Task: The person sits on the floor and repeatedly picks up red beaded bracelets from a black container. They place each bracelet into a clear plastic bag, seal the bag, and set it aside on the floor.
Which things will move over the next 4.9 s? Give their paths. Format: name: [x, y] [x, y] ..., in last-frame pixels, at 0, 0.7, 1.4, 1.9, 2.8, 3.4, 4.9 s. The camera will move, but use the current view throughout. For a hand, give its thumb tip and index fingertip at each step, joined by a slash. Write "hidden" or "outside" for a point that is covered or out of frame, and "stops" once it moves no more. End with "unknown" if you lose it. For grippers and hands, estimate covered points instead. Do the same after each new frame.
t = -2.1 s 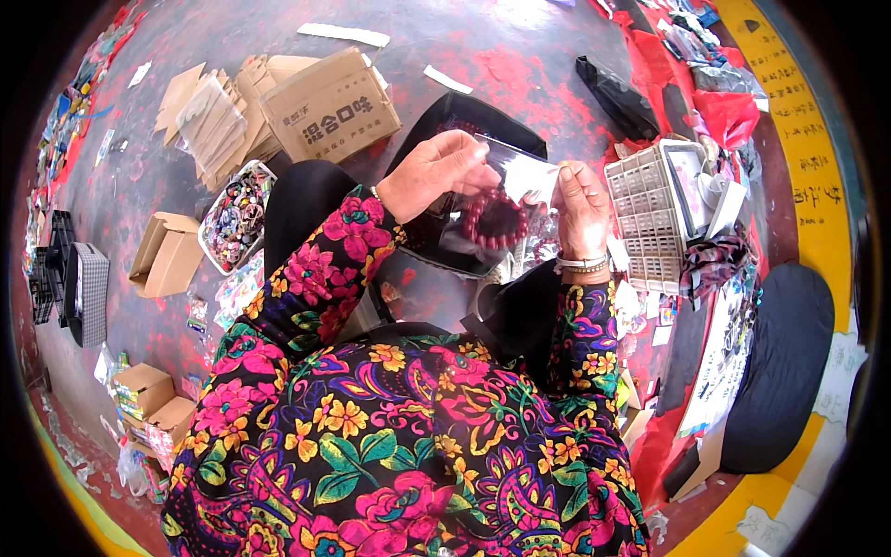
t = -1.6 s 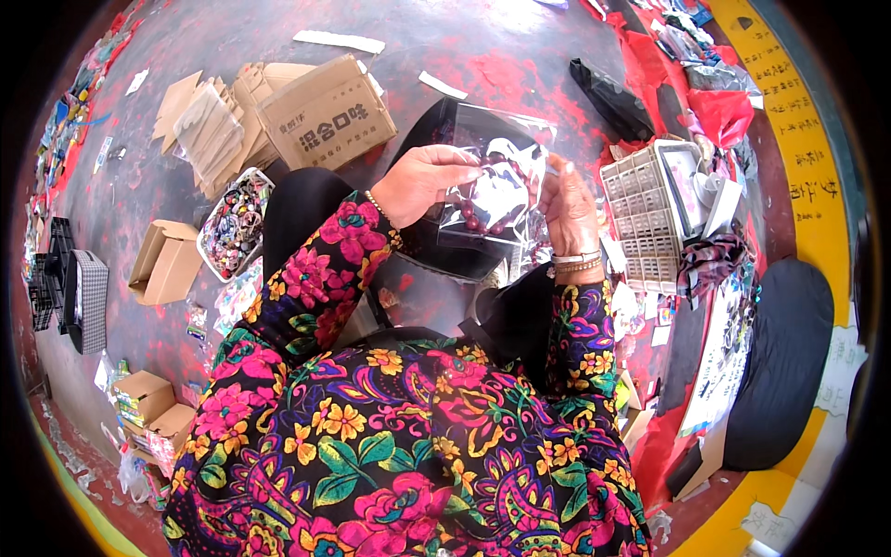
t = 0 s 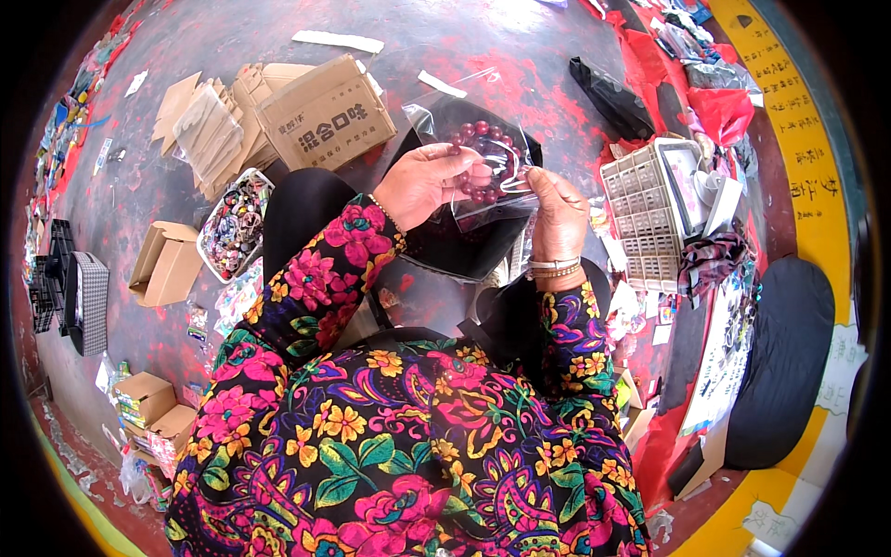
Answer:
red beaded bracelet: [486, 160] [489, 162] [554, 243] [554, 243] hidden hidden hidden
clear plastic bag: [473, 153] [475, 152] [549, 245] [549, 245] hidden hidden hidden
clear plastic bag: hidden hidden hidden hidden hidden [310, 304] [366, 288]
stack of clear plastic bags: [358, 323] [358, 323] [358, 323] [358, 323] [358, 323] [298, 310] [312, 304]
left hand: [462, 154]/[477, 159] [463, 153]/[479, 153] [430, 152]/[451, 158] [428, 148]/[447, 155] [217, 143]/[247, 129] [257, 310]/[259, 293] [247, 297]/[254, 288]
right hand: [532, 174]/[530, 168] [517, 181]/[519, 168] [590, 309]/[590, 310] [554, 282]/[551, 284] [409, 260]/[403, 251] [360, 282]/[366, 280] [413, 251]/[407, 248]

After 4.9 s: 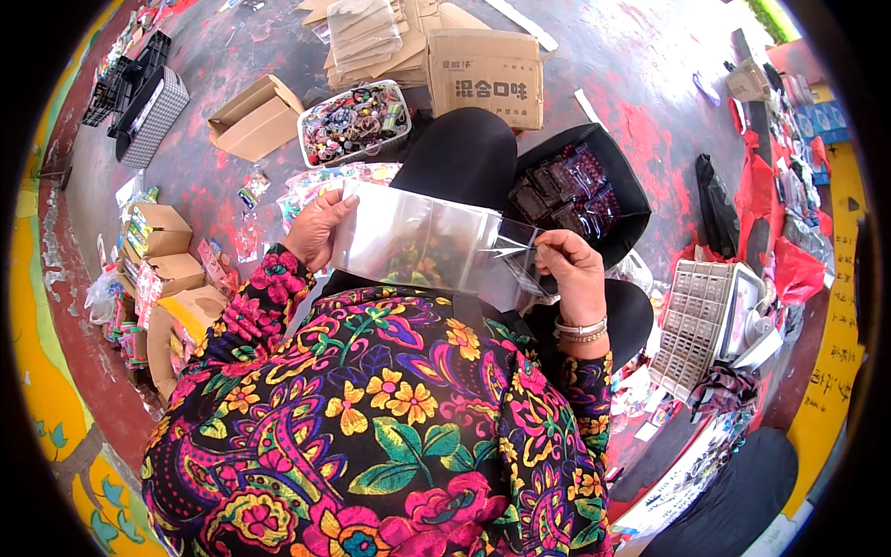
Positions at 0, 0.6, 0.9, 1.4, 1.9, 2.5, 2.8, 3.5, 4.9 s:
clear plastic bag: [480, 255] [548, 249] [583, 203] [643, 122] [658, 158] [645, 146] [649, 182] [628, 192] [617, 218]
stack of clear plastic bags: [415, 240] [411, 238] [408, 241] [460, 274] stops
left hand: [351, 196]/[362, 192] [346, 201]/[356, 191] [346, 191]/[361, 185] outside [633, 108]/[639, 108] [621, 93]/[634, 111] [644, 139]/[644, 159] [639, 172]/[638, 179] [628, 200]/[623, 202]
right hand: [543, 247]/[540, 241] [620, 256]/[617, 250] [657, 247]/[654, 243] [691, 192]/[689, 187] [689, 224]/[685, 220] [671, 224]/[675, 218] [684, 219]/[701, 211] [648, 222]/[647, 214] [636, 215]/[634, 212]

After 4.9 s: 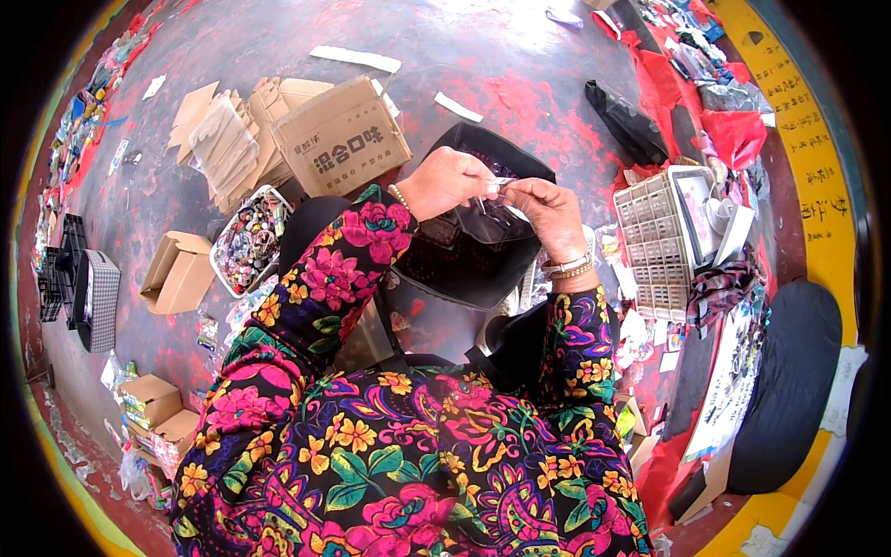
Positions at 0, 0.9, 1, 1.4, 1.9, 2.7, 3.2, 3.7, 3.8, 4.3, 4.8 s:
clear plastic bag: [493, 209] [496, 206] [495, 208] [491, 208] [479, 213] [482, 136] [502, 192] [494, 209] stops
left hand: [492, 187]/[493, 191] [484, 192]/[495, 189] [482, 194]/[494, 189] [486, 192]/[493, 186] [492, 184]/[492, 191] [492, 175]/[501, 166] [493, 183]/[501, 150] [494, 203]/[493, 188] [494, 198]/[494, 186] [473, 184]/[486, 183] [476, 180]/[485, 174]
right hand: [509, 195]/[506, 194] [503, 203]/[504, 202] [503, 203]/[502, 202] [514, 196]/[512, 195] [520, 188]/[519, 189] [549, 169]/[523, 168] [528, 202]/[526, 194] [518, 204]/[518, 202] [515, 200]/[515, 195] [508, 198]/[508, 196] [515, 191]/[510, 184]

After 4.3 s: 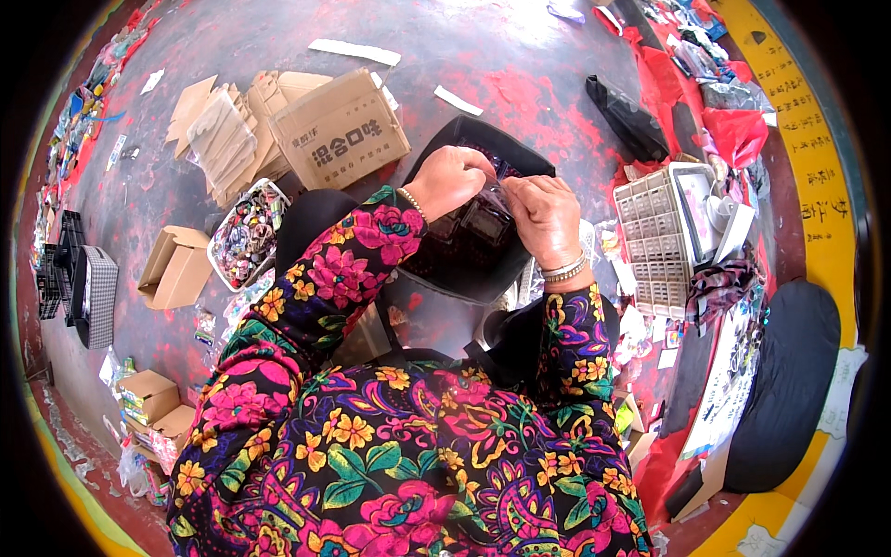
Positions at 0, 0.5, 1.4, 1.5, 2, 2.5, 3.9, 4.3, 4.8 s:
clear plastic bag: [491, 205] [494, 204] [461, 143] [459, 130] [465, 125] [469, 134] [490, 205] [487, 217] [497, 208]
red beaded bracelet: hidden hidden hidden hidden hidden hidden [555, 185] [527, 199] [516, 198]
left hand: [477, 176]/[490, 175] [480, 172]/[489, 166] [423, 121]/[441, 123] [417, 114]/[435, 115] [401, 110]/[420, 109] [418, 117]/[432, 116] [490, 185]/[488, 184] [496, 196]/[498, 195] [506, 195]/[513, 194]
right hand: [512, 191]/[512, 188] [519, 184]/[514, 177] [441, 283]/[430, 278] [437, 289]/[425, 282] [435, 301]/[427, 292] [436, 284]/[443, 284] [584, 182]/[573, 166] [528, 199]/[531, 184] [531, 206]/[531, 192]

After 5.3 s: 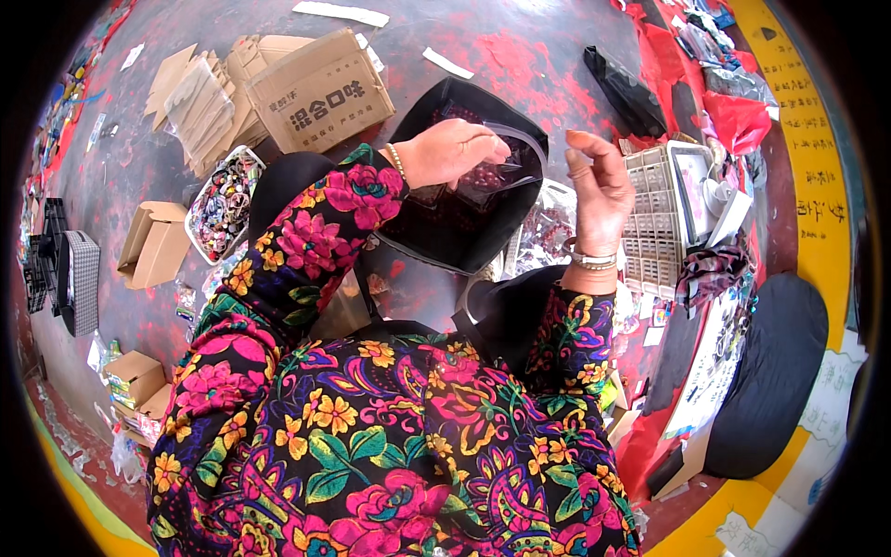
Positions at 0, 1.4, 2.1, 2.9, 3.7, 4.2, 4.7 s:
clear plastic bag: [498, 164] [503, 152] [511, 106] [525, 108] [499, 170] [482, 209] [483, 204]
red beaded bracelet: [487, 174] [509, 144] [507, 120] [514, 122] [485, 176] [485, 208] [489, 206]
left hand: [496, 140]/[507, 151] [490, 127]/[501, 136] [489, 131]/[504, 115] [486, 113]/[499, 118] [489, 171]/[507, 162] [486, 199]/[516, 172] [490, 191]/[520, 176]
right hand: [563, 156]/[573, 135] [551, 141]/[533, 137] [545, 140]/[537, 133] [541, 146]/[539, 137] [593, 167]/[581, 156] [527, 214]/[518, 198] [525, 217]/[520, 207]

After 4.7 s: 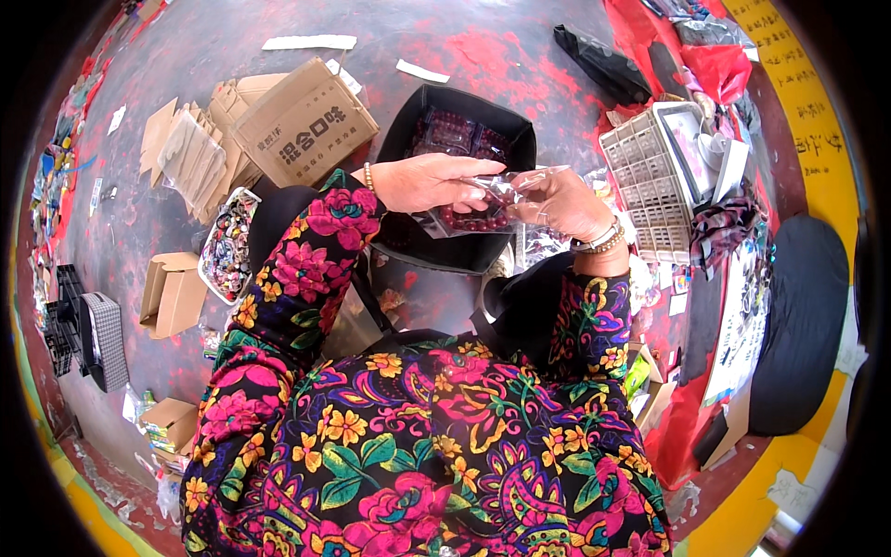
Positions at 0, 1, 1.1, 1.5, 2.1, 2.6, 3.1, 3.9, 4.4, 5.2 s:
clear plastic bag: [471, 206] [469, 187] [474, 197] [474, 209] [467, 215] [462, 205] [466, 204] [504, 129] [486, 157] [483, 166]
red beaded bracelet: [476, 206] [548, 147] [540, 147] [525, 141] [495, 139] [510, 134] [528, 153] [566, 199] [543, 194] [527, 207]
left hand: [473, 192]/[502, 171] [478, 154]/[496, 148] [481, 156]/[502, 146] [479, 154]/[497, 146] [479, 142]/[492, 151] [479, 164]/[490, 150] [472, 174]/[488, 159] [454, 159]/[483, 101] [463, 133]/[463, 97] [461, 161]/[469, 153]
right hand: [513, 210]/[507, 202] [610, 130]/[580, 144] [600, 126]/[570, 141] [582, 118]/[549, 126] [542, 136]/[519, 132] [559, 122]/[544, 123] [570, 137]/[558, 126] [576, 167]/[561, 157] [532, 182]/[528, 167] [517, 198]/[511, 184]

